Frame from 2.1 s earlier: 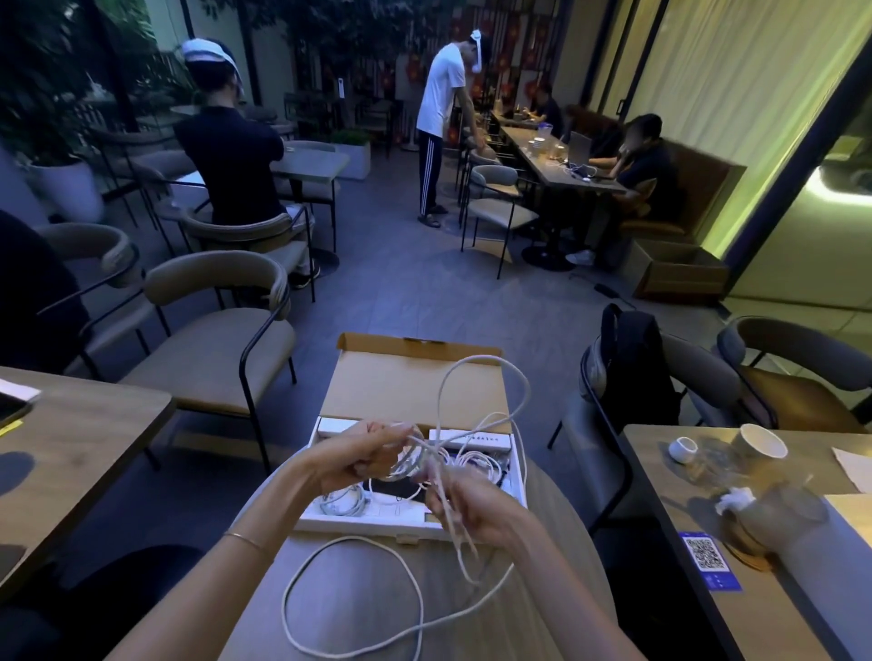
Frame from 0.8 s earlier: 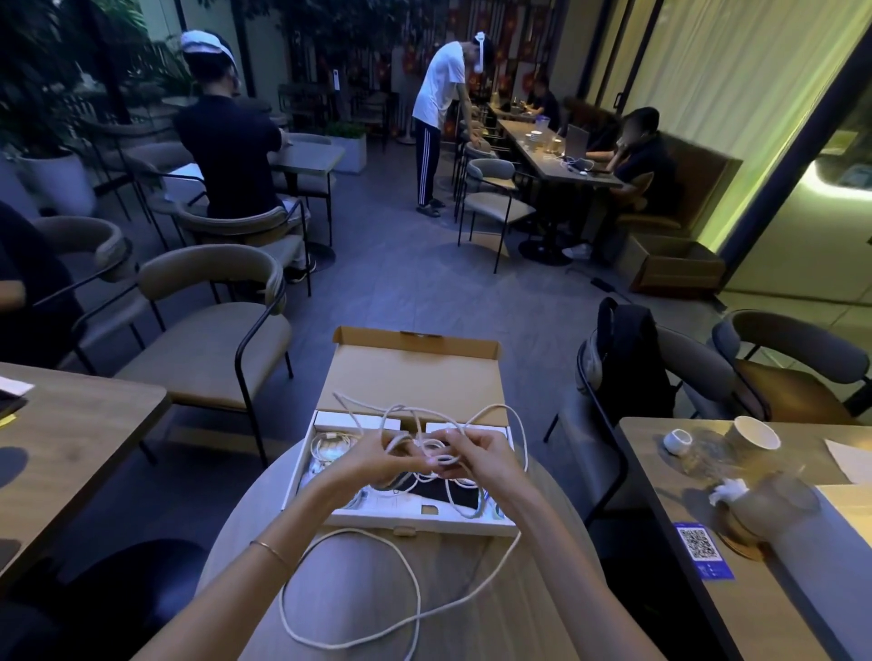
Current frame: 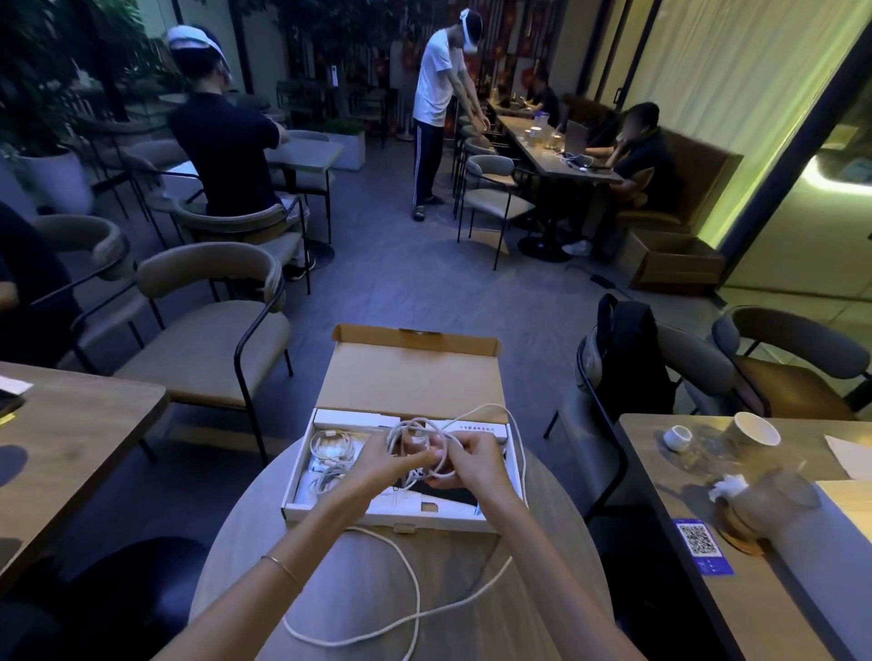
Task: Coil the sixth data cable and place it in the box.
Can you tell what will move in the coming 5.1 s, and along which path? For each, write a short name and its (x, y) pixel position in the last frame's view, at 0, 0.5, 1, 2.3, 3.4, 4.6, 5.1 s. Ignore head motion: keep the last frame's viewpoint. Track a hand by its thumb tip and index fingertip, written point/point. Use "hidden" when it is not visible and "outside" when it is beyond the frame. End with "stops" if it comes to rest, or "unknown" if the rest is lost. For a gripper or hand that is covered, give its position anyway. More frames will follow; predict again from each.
long white data cable: (420, 439) (420, 444) (430, 456) (435, 494) (429, 500) (430, 510) (407, 485)
left hand: (441, 450)/(435, 453) (424, 437)/(421, 446) (430, 459)/(431, 474) (449, 493)/(433, 493) (449, 503)/(433, 496) (433, 498)/(420, 508) (424, 468)/(408, 479)
right hand: (434, 435)/(428, 456) (435, 448)/(442, 453) (461, 453)/(460, 452) (453, 483)/(448, 507) (451, 481)/(442, 502) (442, 496)/(450, 489) (434, 597)/(436, 561)

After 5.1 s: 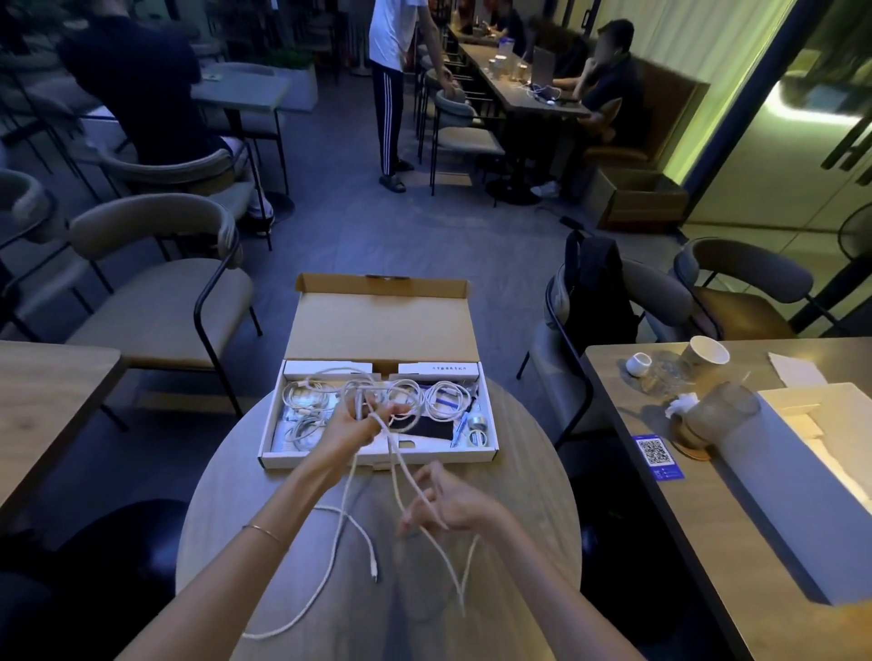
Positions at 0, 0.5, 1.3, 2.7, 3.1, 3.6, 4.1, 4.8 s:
long white data cable: (380, 423) (392, 442) (382, 439) (361, 425) (365, 430) (358, 436) (336, 428) (335, 439)
left hand: (396, 405)/(381, 416) (408, 442)/(400, 435) (402, 437)/(386, 434) (367, 420)/(357, 422) (381, 428)/(365, 425) (368, 436)/(352, 428) (347, 423)/(330, 426) (342, 413)/(341, 447)
right hand: (413, 520)/(414, 489) (402, 417)/(399, 434) (395, 416)/(397, 433) (428, 467)/(421, 473) (386, 435)/(387, 441) (406, 474)/(412, 469) (439, 506)/(437, 514) (417, 441)/(418, 453)

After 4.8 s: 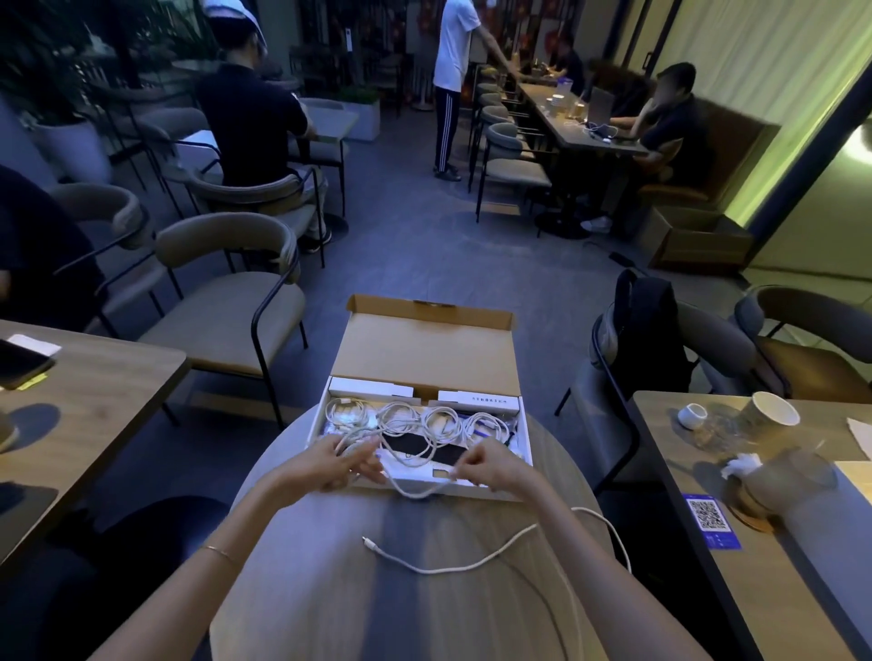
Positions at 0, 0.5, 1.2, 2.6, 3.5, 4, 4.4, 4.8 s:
long white data cable: (375, 461) (391, 472) (405, 408) (390, 330) (369, 337) (374, 355) (400, 393) (401, 349)
left hand: (385, 436)/(380, 470) (395, 429)/(365, 450) (334, 353)/(336, 380) (375, 283)/(359, 310) (335, 267)/(350, 283) (354, 294)/(364, 323) (413, 340)/(408, 393) (378, 300)/(395, 332)
right hand: (454, 472)/(454, 484) (422, 450)/(395, 422) (417, 456)/(403, 468) (394, 360)/(381, 375) (391, 367)/(386, 380) (403, 348)/(402, 381) (424, 334)/(432, 337) (428, 336)/(423, 362)

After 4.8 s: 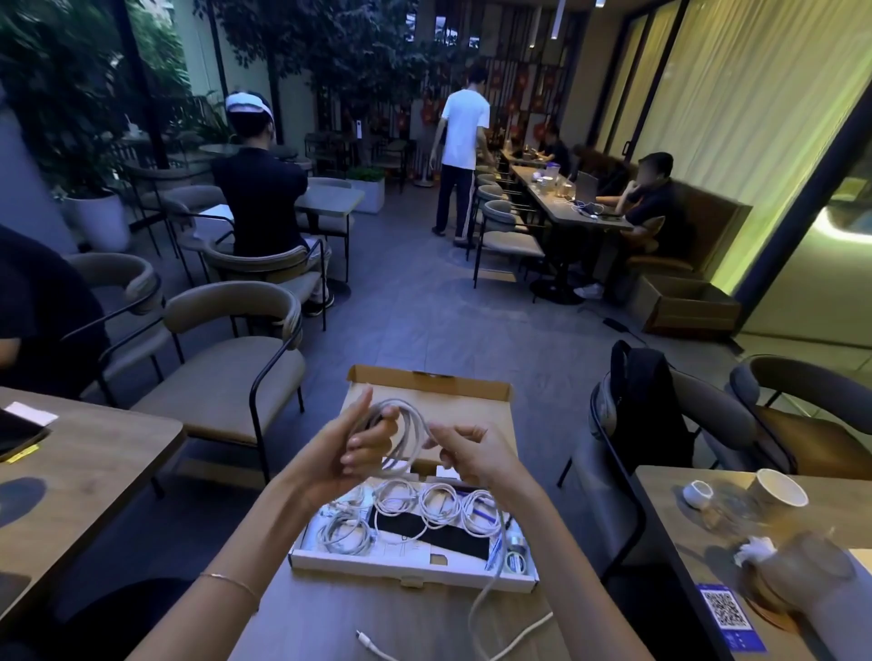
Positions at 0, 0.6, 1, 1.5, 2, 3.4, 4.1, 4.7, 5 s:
long white data cable: (401, 433) (384, 448) (404, 533) (402, 481) (358, 423) (408, 519) (394, 545) (415, 494) (409, 479)
left hand: (380, 386)/(396, 418) (397, 442)/(395, 451) (433, 496)/(426, 536) (395, 424)/(382, 463) (346, 385)/(365, 389) (426, 475)/(381, 493) (405, 520)/(363, 529) (402, 455)/(380, 483) (388, 428)/(389, 461)
right hand: (427, 419)/(422, 446) (400, 523)/(397, 545) (397, 524)/(411, 525) (432, 459)/(427, 487) (387, 514)/(372, 539) (428, 485)/(427, 458) (487, 508)/(471, 512) (456, 483)/(430, 487) (435, 495)/(422, 523)

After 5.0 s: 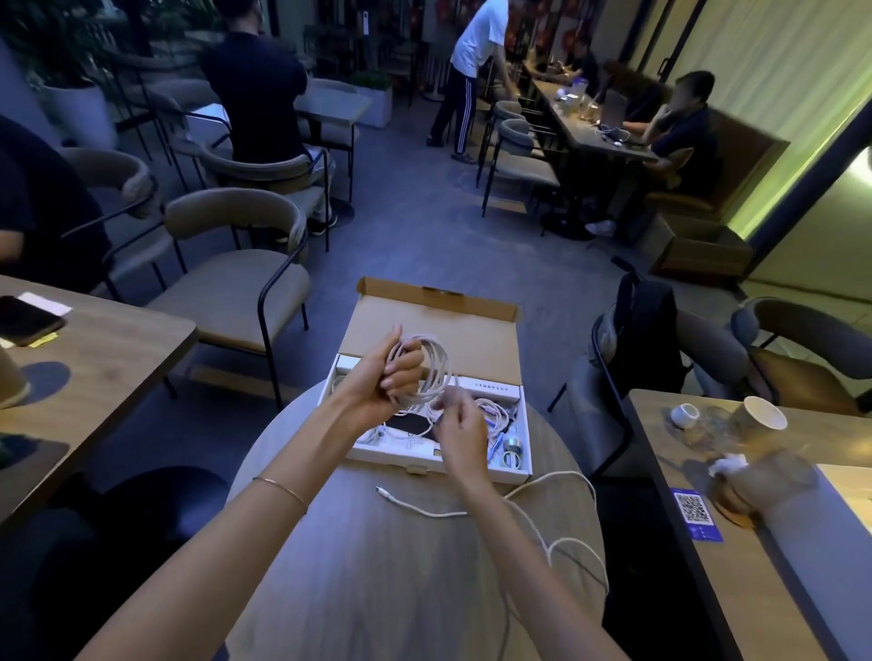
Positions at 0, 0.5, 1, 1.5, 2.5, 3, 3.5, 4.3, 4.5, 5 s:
long white data cable: (425, 371) (410, 434) (416, 445) (392, 385) (442, 407) (428, 384) (430, 394) (437, 358) (423, 385) (405, 363)
left hand: (407, 322)/(409, 349) (416, 420)/(397, 438) (424, 388)/(394, 431) (391, 334)/(390, 348) (450, 407)/(432, 431) (444, 385)/(433, 398) (458, 402)/(457, 409) (446, 332)/(465, 346) (430, 357)/(444, 370) (410, 346)/(425, 356)
right hand: (448, 389)/(434, 412) (405, 448)/(409, 470) (420, 409)/(450, 418) (408, 427)/(426, 448) (457, 376)/(447, 403) (450, 392)/(447, 391) (472, 361)/(468, 365) (413, 457)/(412, 474) (422, 436)/(416, 418) (429, 391)/(428, 412)

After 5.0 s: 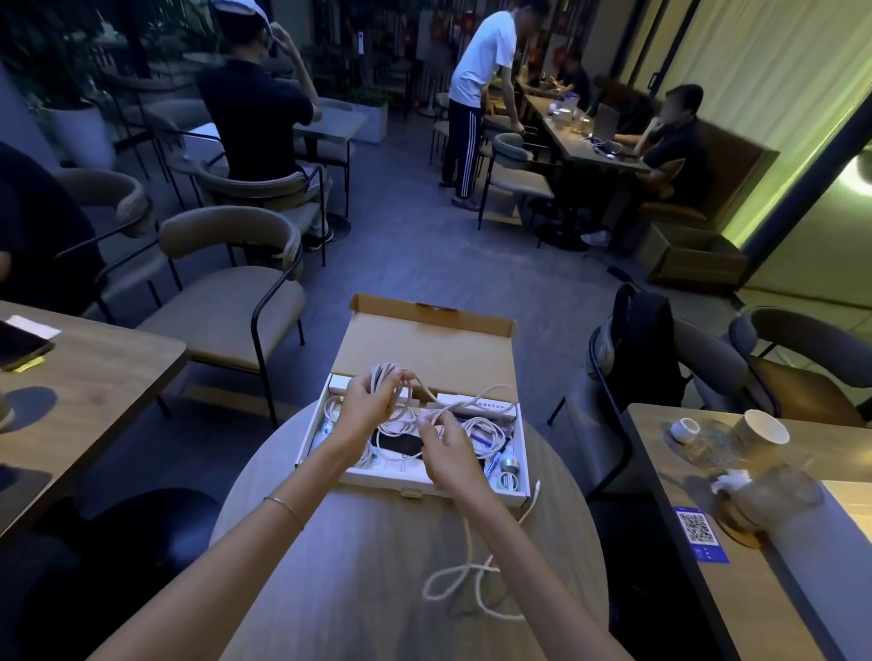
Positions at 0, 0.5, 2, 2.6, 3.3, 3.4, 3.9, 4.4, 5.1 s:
long white data cable: (395, 386) (413, 398) (380, 355) (375, 368) (429, 377) (427, 349) (403, 316) (416, 414) (416, 387)
left hand: (400, 368)/(416, 378) (425, 390)/(428, 410) (388, 337)/(391, 345) (372, 347)/(383, 356) (427, 339)/(422, 360) (414, 313)/(409, 331) (408, 282)/(415, 301) (424, 397)/(406, 415) (422, 359)/(402, 405)
right hand: (420, 414)/(420, 436) (440, 405)/(432, 439) (440, 344)/(422, 329) (542, 311)/(524, 320) (460, 345)/(442, 384) (466, 348)/(440, 372) (405, 411)/(401, 436) (412, 418)/(414, 416) (453, 366)/(456, 360)

